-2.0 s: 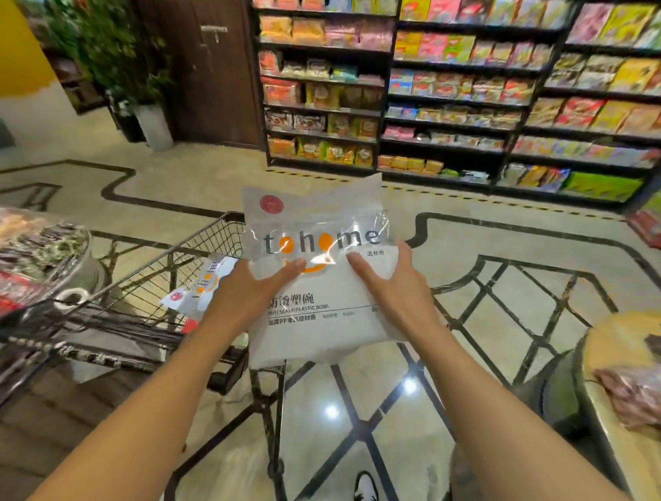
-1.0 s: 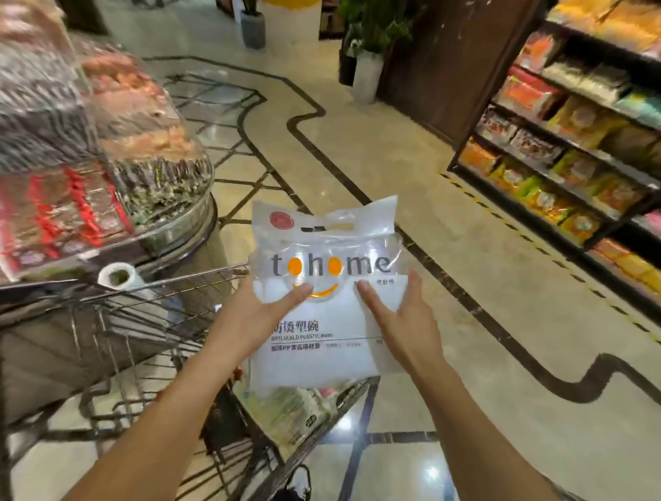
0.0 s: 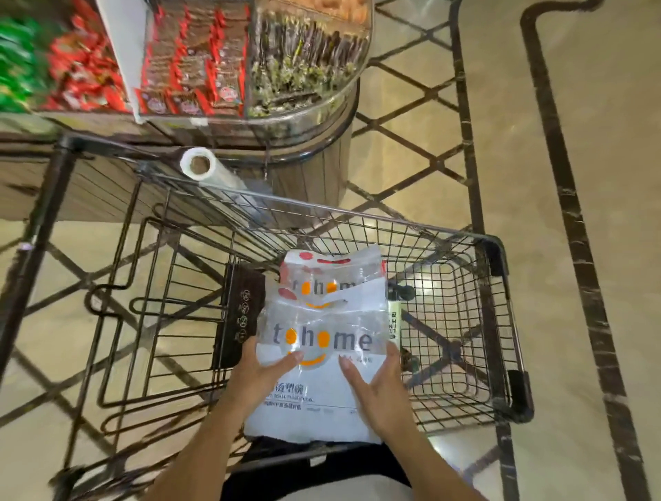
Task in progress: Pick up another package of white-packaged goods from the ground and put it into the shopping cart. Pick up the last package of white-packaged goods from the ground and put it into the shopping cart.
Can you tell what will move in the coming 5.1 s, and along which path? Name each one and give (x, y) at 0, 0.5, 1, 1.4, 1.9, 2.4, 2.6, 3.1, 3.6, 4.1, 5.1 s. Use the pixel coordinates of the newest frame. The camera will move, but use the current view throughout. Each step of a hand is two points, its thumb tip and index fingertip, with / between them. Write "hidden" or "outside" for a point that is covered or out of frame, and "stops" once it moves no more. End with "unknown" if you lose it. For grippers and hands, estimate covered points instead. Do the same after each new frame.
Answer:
white tohome package of plastic bowls: (320, 367) (315, 379) (259, 432) (259, 432) hidden hidden hidden hidden hidden hidden hidden
left hand: (300, 356)/(270, 341) (291, 335)/(247, 307) outside unknown
right hand: (339, 355)/(386, 333) (359, 324)/(400, 293) (64, 215)/(79, 113) outside unknown

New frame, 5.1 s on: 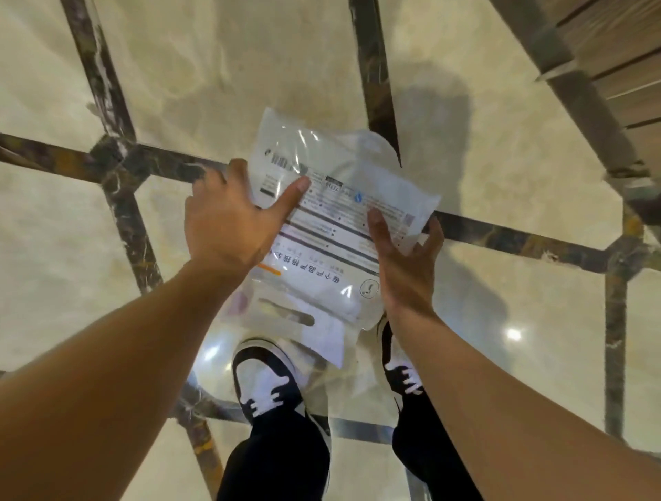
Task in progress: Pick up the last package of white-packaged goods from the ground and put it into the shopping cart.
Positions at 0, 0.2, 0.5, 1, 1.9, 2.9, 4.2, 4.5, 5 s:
white tohome package of plastic bowls: (325, 236) (327, 238) (306, 229) hidden hidden hidden hidden hidden hidden
left hand: (305, 179)/(249, 174) (310, 187)/(261, 159) (240, 172)/(201, 160) unknown
right hand: (370, 211)/(426, 209) (373, 218)/(416, 202) (356, 172)/(419, 143) unknown

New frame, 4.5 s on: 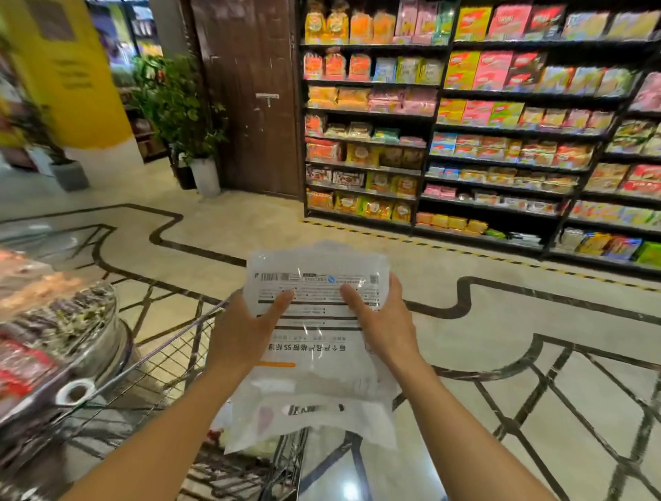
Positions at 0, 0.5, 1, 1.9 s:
white tohome package of plastic bowls: (315, 344) (273, 312) (237, 357) (202, 348)
left hand: (289, 289)/(271, 294) (247, 279)/(235, 295) (206, 345)/(191, 366) (198, 357)/(160, 381)
right hand: (342, 281)/(375, 269) (281, 272)/(301, 259) (231, 323)/(239, 310) (203, 322)/(205, 316)

